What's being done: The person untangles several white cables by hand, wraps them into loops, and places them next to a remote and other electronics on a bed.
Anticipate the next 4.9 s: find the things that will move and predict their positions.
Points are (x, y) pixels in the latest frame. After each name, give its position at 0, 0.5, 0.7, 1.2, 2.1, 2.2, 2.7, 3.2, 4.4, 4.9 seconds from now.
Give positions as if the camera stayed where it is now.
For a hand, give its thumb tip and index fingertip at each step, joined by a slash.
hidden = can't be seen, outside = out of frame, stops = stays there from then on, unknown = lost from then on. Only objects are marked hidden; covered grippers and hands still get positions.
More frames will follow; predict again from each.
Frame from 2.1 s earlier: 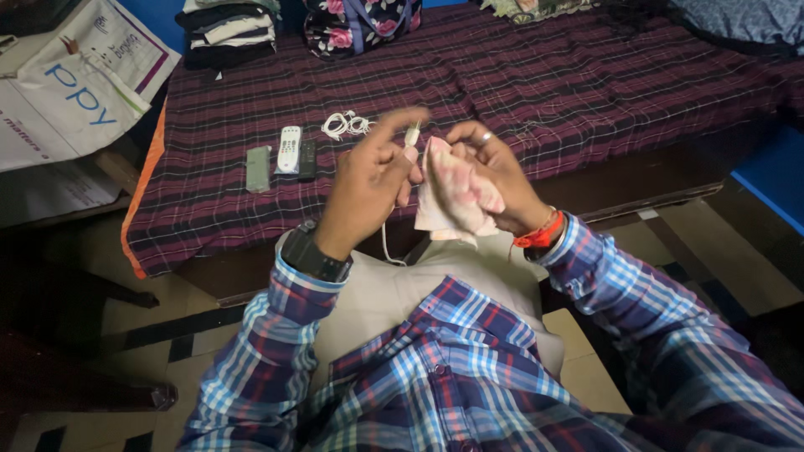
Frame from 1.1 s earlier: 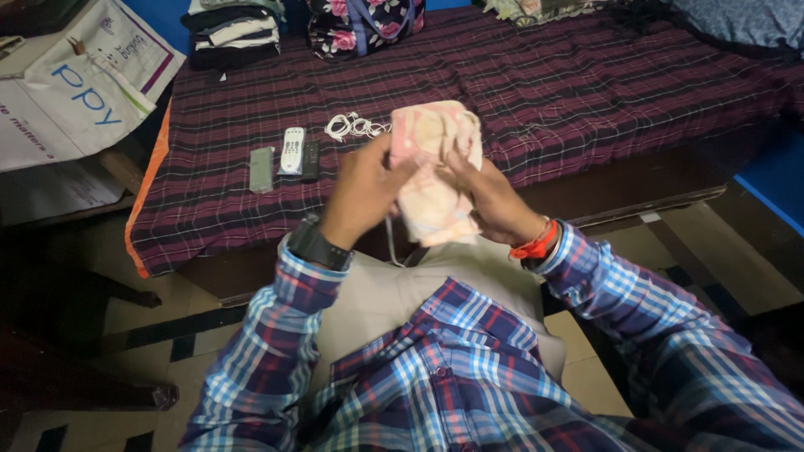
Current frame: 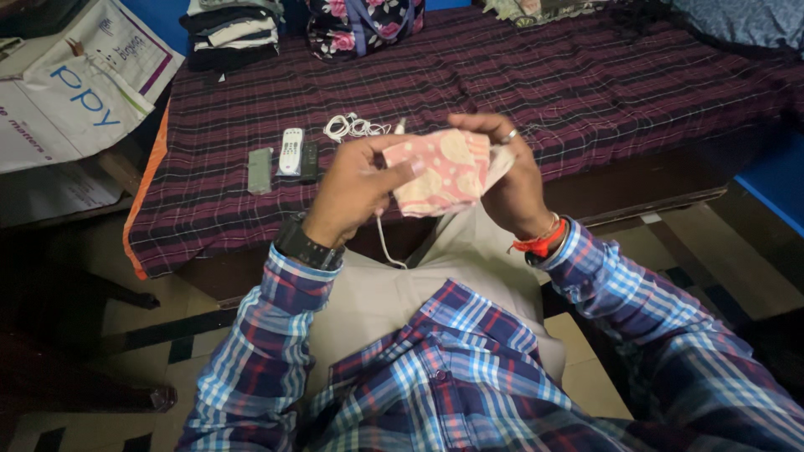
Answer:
pink and cream patterned cloth: (442, 171) (423, 158) (415, 167) (433, 184) (488, 155) (487, 164) (455, 192) (424, 221) (428, 223) (428, 231)
white USB charging cable: (382, 234) (356, 236) (356, 245) (380, 246) (386, 245) (391, 247) (407, 226) (386, 234) (393, 243) (395, 240)
left hand: (415, 169)/(420, 150) (394, 153)/(389, 129) (394, 160)/(389, 135) (428, 179)/(428, 149) (421, 148)/(438, 118) (426, 163)/(424, 117) (418, 191)/(431, 174) (382, 214)/(392, 210) (391, 224)/(400, 218) (395, 224)/(407, 222)
right hand: (481, 141)/(466, 121) (473, 142)/(461, 126) (466, 148)/(467, 139) (429, 197)/(432, 140) (486, 159)/(485, 132) (468, 167)/(478, 141) (450, 197)/(438, 167) (418, 224)/(407, 204) (430, 229)/(405, 202) (433, 238)/(407, 211)

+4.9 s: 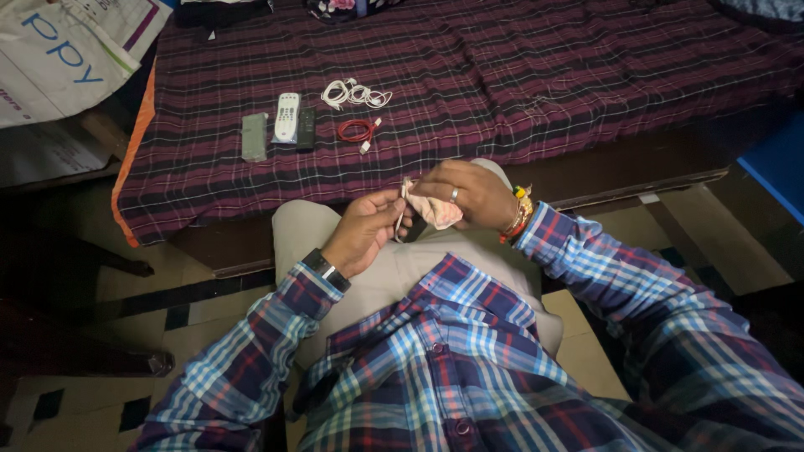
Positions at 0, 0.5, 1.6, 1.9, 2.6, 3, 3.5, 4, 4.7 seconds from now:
white USB charging cable: (400, 218) (392, 223) (399, 198) (398, 198) (387, 217) stops
left hand: (400, 202)/(412, 200) (397, 203)/(407, 193) (398, 205)/(402, 189) (397, 205)/(401, 191) (392, 201)/(398, 193) stops
right hand: (439, 218)/(415, 189) (432, 221)/(412, 194) (434, 216)/(412, 185) (429, 215)/(408, 186) (427, 220)/(409, 192) (427, 221)/(409, 194) (426, 223)/(408, 195) stops

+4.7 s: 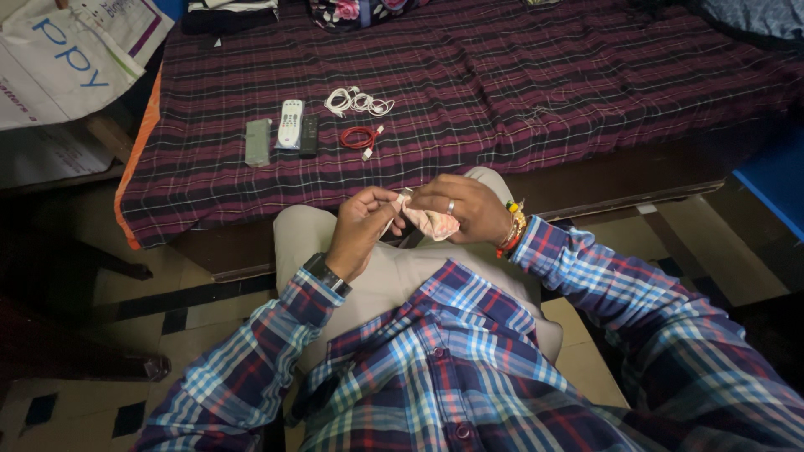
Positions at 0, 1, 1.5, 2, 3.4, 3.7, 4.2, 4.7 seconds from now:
pink and cream patterned cloth: (432, 222) (434, 214) (436, 208) (437, 212) (432, 212) (435, 201) (435, 217) (441, 221)
white USB charging cable: (391, 221) (403, 201) (404, 201) (391, 234) (399, 201) (401, 198) (395, 224) (387, 231)
left hand: (395, 207)/(399, 199) (401, 207)/(407, 192) (403, 212)/(408, 195) (401, 207)/(413, 202) (397, 204)/(406, 213) (398, 204)/(406, 214) (390, 200)/(397, 216) (388, 199)/(381, 220)
right hand: (429, 233)/(412, 202) (432, 221)/(415, 193) (433, 214)/(417, 187) (438, 219)/(417, 190) (429, 217)/(413, 193) (425, 212)/(417, 187) (428, 222)/(412, 197) (433, 228)/(419, 195)

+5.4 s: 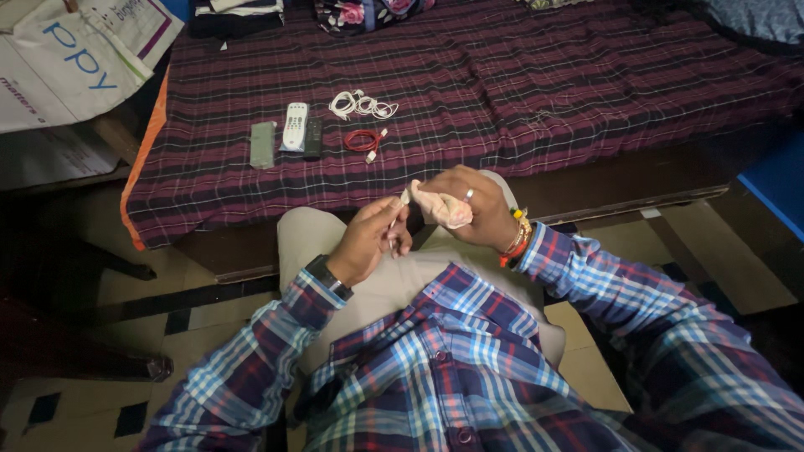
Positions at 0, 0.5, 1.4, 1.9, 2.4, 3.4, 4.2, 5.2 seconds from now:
pink and cream patterned cloth: (443, 207) (438, 216) (429, 216) (425, 225) (433, 213) (426, 220) (422, 236) (433, 205)
white USB charging cable: (393, 223) (404, 211) (402, 202) (398, 202) (411, 226) (399, 194) (413, 198) (408, 223)
left hand: (393, 200)/(401, 221) (404, 211)/(412, 213) (399, 212)/(407, 196) (389, 199)/(403, 194) (407, 217)/(418, 196) (396, 212)/(403, 188) (404, 210)/(412, 198) (412, 225)/(420, 202)
right hand: (430, 213)/(425, 186) (432, 220)/(418, 195) (422, 224)/(409, 197) (424, 232)/(406, 207) (426, 212)/(416, 192) (427, 227)/(408, 202) (426, 243)/(407, 217) (428, 211)/(419, 187)

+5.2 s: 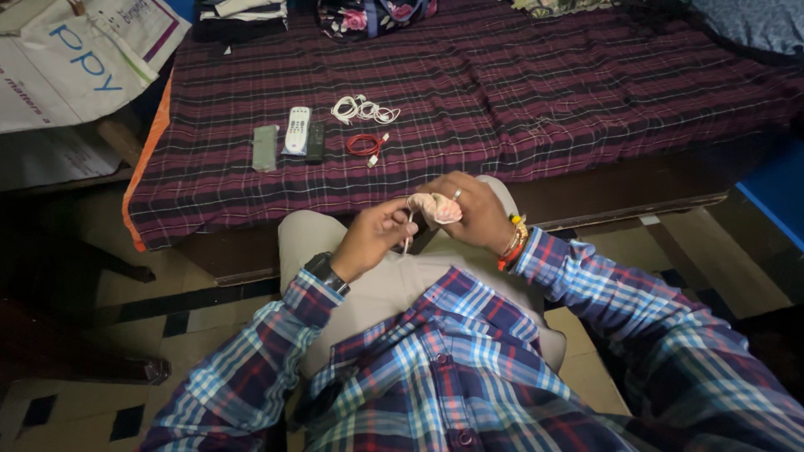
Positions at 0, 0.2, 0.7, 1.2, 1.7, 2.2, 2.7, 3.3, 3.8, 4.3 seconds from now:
pink and cream patterned cloth: (436, 207) (445, 184) (441, 164) (410, 148) (423, 142) stops
white USB charging cable: (410, 226) (412, 218) (383, 201) (376, 205) (391, 208) (401, 193) (363, 156) (396, 225) (373, 192) (385, 202)
left hand: (414, 228)/(422, 205) (415, 229)/(421, 202) (388, 199)/(387, 176) (379, 197)/(379, 180) (387, 199)/(385, 194) (401, 196)/(403, 178) (309, 164)/(328, 165) (394, 209)/(413, 215) (349, 176)/(383, 171) (386, 199)/(396, 181)
right hand: (430, 213)/(421, 190) (432, 188)/(435, 174) (442, 165)/(452, 152) (408, 183)/(417, 147) (399, 201)/(381, 174) (410, 192)/(405, 190) (436, 162)/(432, 158) (416, 205)/(420, 205) (411, 204)/(410, 200) (396, 247)/(398, 241)

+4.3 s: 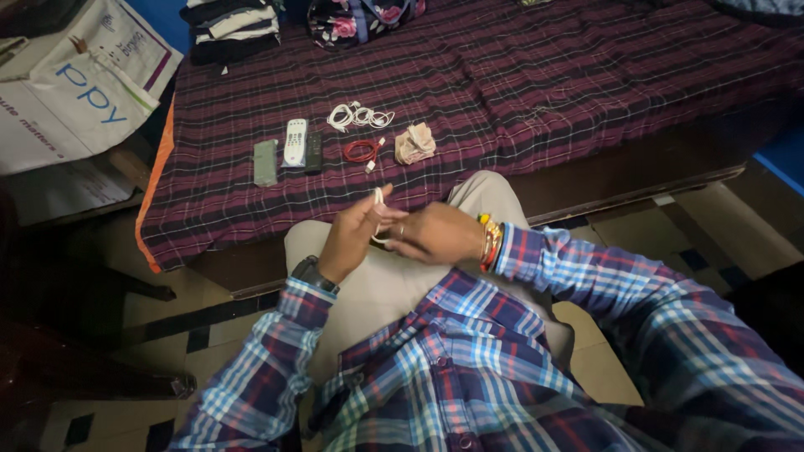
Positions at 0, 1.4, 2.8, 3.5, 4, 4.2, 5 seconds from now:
white USB charging cable: (378, 207) (383, 204) (392, 219) (390, 219) (388, 218) (386, 215) (357, 191)
left hand: (379, 205)/(389, 185) (389, 212)/(395, 195) (376, 199)/(384, 220) (370, 197)/(382, 220) (372, 199)/(380, 222) (366, 197)/(377, 219) (314, 181)/(333, 200)
right hand: (392, 252)/(394, 245) (397, 233)/(404, 224) (397, 212)/(388, 196) (396, 214)/(390, 198) (393, 216)/(388, 202) (394, 217)/(390, 205) (424, 212)/(443, 211)

